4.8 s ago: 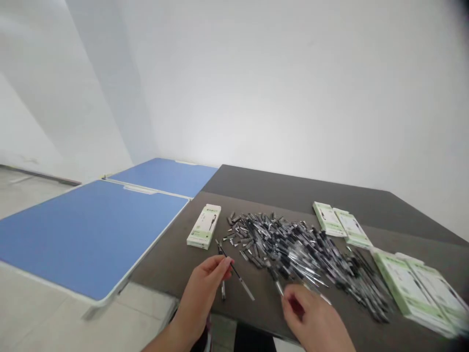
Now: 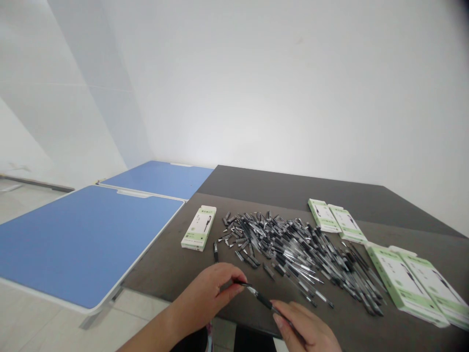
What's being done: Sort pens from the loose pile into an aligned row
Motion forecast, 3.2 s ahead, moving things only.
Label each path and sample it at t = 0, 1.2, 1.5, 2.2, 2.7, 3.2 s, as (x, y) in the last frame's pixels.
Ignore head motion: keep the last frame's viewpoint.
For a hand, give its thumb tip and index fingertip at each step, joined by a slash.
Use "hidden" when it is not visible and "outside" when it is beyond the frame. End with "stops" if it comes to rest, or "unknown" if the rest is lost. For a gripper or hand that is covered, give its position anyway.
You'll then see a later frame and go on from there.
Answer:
black gel pen: (270, 305) (218, 274) stops
left hand: (242, 290)/(247, 289) (210, 264)/(215, 250) (221, 267)/(228, 253) (234, 239)/(237, 240) (230, 228)/(231, 230) (243, 232)/(245, 234)
right hand: (277, 319)/(267, 306) (267, 275)/(263, 274) (296, 283)/(293, 286) (291, 293)/(286, 298) (289, 293)/(284, 293) (286, 288)/(282, 288)

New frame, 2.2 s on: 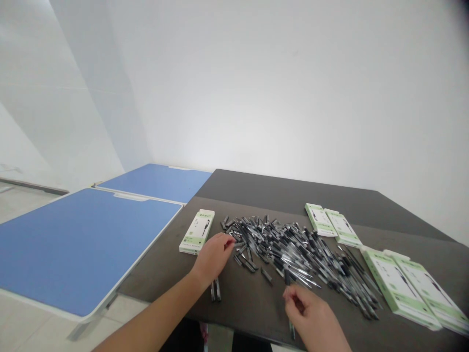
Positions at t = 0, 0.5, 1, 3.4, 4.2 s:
black gel pen: (289, 303) (291, 300) (287, 297) hidden (273, 300)
left hand: (232, 243)/(236, 244) (228, 232)/(229, 234) (242, 236)/(243, 238) (233, 247)/(234, 252) (227, 240)/(229, 242)
right hand: (289, 298)/(285, 303) (288, 298)/(283, 298) (285, 292)/(280, 293) unknown

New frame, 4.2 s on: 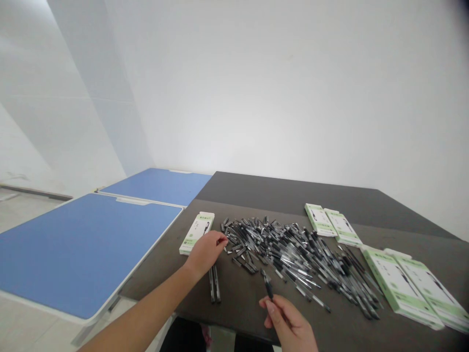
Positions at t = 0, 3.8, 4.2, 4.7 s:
black gel pen: (272, 300) (258, 312) (265, 298) (265, 302)
left hand: (226, 242)/(228, 243) (250, 278)/(258, 284) (238, 267)/(240, 267) (243, 289)/(248, 287)

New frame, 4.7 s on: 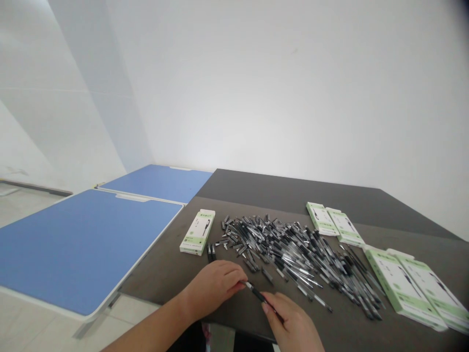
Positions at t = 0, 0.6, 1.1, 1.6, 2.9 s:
black gel pen: (267, 302) (238, 277) stops
left hand: (244, 288)/(249, 286) (228, 269)/(232, 270) (224, 264)/(229, 264) (224, 249)/(230, 248) (227, 227)/(228, 229)
right hand: (265, 304)/(257, 297) (247, 296)/(239, 278) (292, 285)/(289, 280) (297, 282)/(296, 286) (282, 293)/(280, 295)

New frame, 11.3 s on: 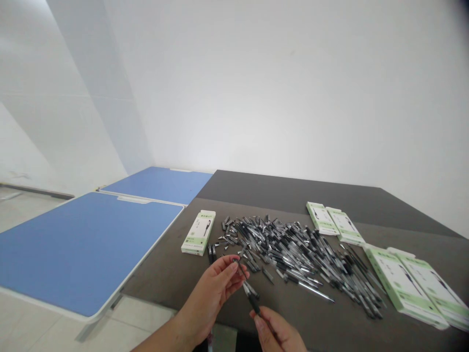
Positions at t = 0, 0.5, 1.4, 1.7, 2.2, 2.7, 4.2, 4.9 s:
black gel pen: (210, 257) (210, 257) (210, 269) (205, 260) (193, 252) (194, 258) (193, 246) (193, 246)
black gel pen: (215, 255) (215, 255) (215, 269) (208, 258) (197, 249) (197, 257) (198, 245) (198, 245)
black gel pen: (245, 280) (245, 280) (236, 274) (228, 276) (208, 274) (200, 259) (202, 246) (202, 246)
black gel pen: (265, 303) (256, 309) (237, 279) (232, 273) (214, 267) (203, 253) (211, 257) (211, 257)
pen cap: (241, 262) (241, 279) hidden hidden hidden hidden hidden hidden
left hand: (237, 265)/(240, 261) (246, 282)/(248, 274) (217, 270)/(208, 252) (208, 268)/(204, 252) (195, 258)/(195, 248) (190, 263)/(189, 250) (198, 262)/(203, 250) (206, 266)/(214, 255)

